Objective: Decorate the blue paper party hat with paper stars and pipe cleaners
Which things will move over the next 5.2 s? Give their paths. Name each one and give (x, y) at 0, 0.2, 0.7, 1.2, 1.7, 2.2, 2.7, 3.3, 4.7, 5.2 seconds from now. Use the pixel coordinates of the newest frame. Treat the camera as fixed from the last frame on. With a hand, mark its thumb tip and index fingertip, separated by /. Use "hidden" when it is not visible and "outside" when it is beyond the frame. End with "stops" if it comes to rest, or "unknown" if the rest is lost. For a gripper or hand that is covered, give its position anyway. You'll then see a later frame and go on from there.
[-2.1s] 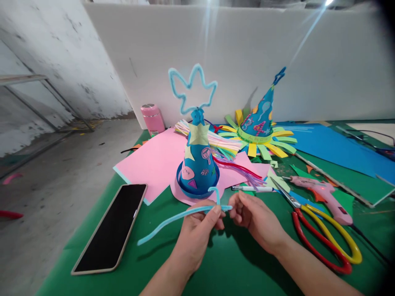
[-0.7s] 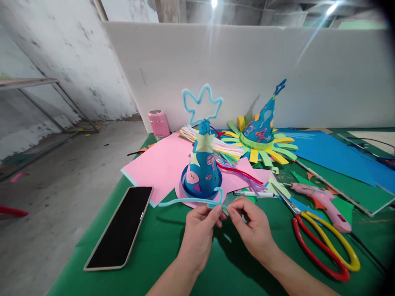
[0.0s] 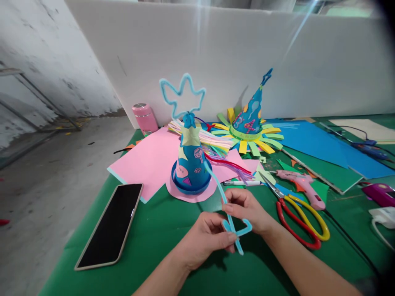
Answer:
light blue pipe cleaner: (230, 220) (230, 220) (215, 201) (214, 203) (222, 200) (219, 196) (219, 198) (218, 197) (218, 195) (221, 202)
red and yellow scissors: (291, 209) (291, 209) (291, 209) (291, 209) (291, 209) (291, 209) (291, 209) (291, 208) (291, 238) (265, 239)
left hand: (238, 236)/(236, 245) (236, 234)/(236, 239) (210, 199)/(207, 206) (208, 197)/(206, 205) (214, 201)/(214, 204) (215, 204)/(214, 209) (216, 204)/(213, 210) (215, 202)/(213, 206) (213, 200)/(210, 208) (217, 207)/(212, 214)
right hand: (223, 208)/(228, 210) (224, 202)/(229, 207) (222, 202)/(230, 209) (219, 202)/(227, 212) (213, 196)/(215, 203) (214, 196)/(218, 202) (218, 192)/(222, 202) (308, 222)/(306, 208) (300, 264)/(285, 224) (278, 279)/(252, 227)

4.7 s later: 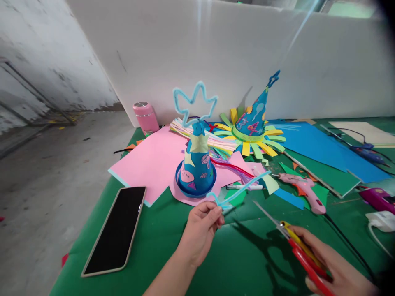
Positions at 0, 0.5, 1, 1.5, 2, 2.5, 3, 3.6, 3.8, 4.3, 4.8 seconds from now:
light blue pipe cleaner: (226, 202) (230, 210) (232, 217) (234, 224) (236, 223) (237, 225) (239, 226) (234, 221) (229, 214) (227, 210) (230, 215)
red and yellow scissors: (295, 243) (271, 245) (264, 242) (263, 241) (265, 241) (268, 246) (272, 251) (277, 240) (282, 226) (285, 224) (285, 224)
left hand: (222, 208)/(219, 215) (226, 216)/(221, 222) (226, 220)/(223, 223) (230, 229)/(227, 228) (231, 229)/(227, 227) (234, 231)/(229, 229) (237, 233)/(232, 232) (236, 223)/(230, 230) (234, 217)/(228, 226) stops
right hand: (303, 267)/(289, 229) (284, 284)/(256, 231) (267, 257)/(254, 221) (264, 251)/(255, 218) (264, 254)/(256, 233) (265, 258)/(259, 240) (267, 257)/(260, 239) (270, 242)/(266, 227) (283, 231)/(279, 213) (235, 218)/(231, 216) (233, 218)/(235, 223)

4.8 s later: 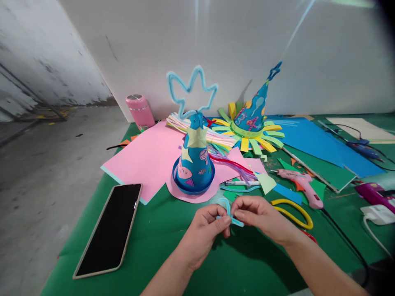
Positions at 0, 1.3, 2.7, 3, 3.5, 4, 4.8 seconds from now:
light blue pipe cleaner: (229, 212) (235, 226) (236, 224) (234, 217) (234, 216) (231, 213) (217, 199)
left hand: (232, 217)/(228, 224) (234, 229)/(232, 232) (235, 225)/(231, 232) (236, 218)/(233, 231) (234, 218)/(233, 230) (229, 215)/(229, 227) (219, 203)/(219, 211)
right hand: (233, 215)/(235, 220) (236, 230)/(233, 223) (235, 230)/(236, 222) (236, 222)/(235, 218) (235, 222)/(234, 219) (231, 221)/(232, 218) (223, 199)/(222, 202)

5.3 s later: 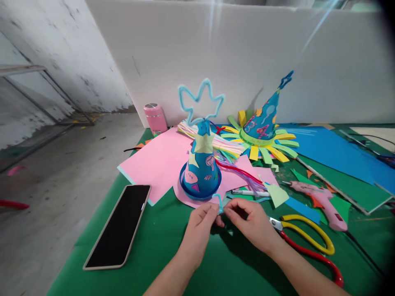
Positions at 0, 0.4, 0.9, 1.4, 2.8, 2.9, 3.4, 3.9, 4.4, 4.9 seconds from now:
light blue pipe cleaner: (220, 205) (227, 216) (236, 231) (228, 212) (230, 216) (231, 215) (229, 213) (229, 211) (230, 210) (228, 207)
left hand: (220, 206)/(223, 219) (233, 219)/(230, 229) (242, 233)/(238, 243) (221, 209)/(229, 217) (237, 226)/(238, 236) (236, 227)/(238, 236) (234, 222)/(233, 229) (232, 219)/(229, 220) (229, 216)/(227, 216) (225, 211)/(222, 216)
right hand: (226, 210)/(225, 218) (231, 213)/(230, 218) (234, 218)/(241, 227) (234, 213)/(237, 223) (234, 219)/(236, 225) (235, 220)/(236, 224) (235, 220)/(239, 230) (237, 219)/(236, 223) (238, 215)/(236, 218) (238, 210)/(235, 209)

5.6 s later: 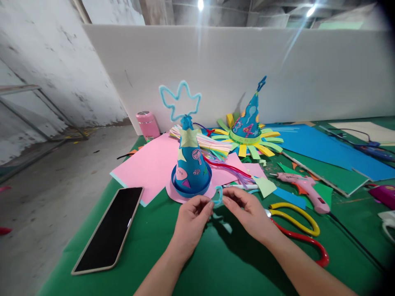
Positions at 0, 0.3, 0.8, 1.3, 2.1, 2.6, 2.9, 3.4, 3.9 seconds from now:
light blue pipe cleaner: (219, 198) (220, 197) (220, 197) (227, 203) (227, 203) (224, 204) (225, 206) (225, 212) (221, 220)
pink hot glue gun: (305, 187) (305, 187) (302, 184) (289, 185) (248, 188) (242, 194) (241, 194) (241, 201) (236, 210)
left hand: (216, 203)/(215, 207) (215, 202)/(214, 205) (214, 202)/(214, 207) (219, 206)/(219, 212) (217, 205)/(217, 206) (219, 215)/(223, 209) (221, 220)/(225, 217) (221, 213)/(227, 220) (220, 218)/(229, 219)
right hand: (226, 200)/(222, 198) (279, 189)/(278, 185) (307, 199)/(312, 195) unknown

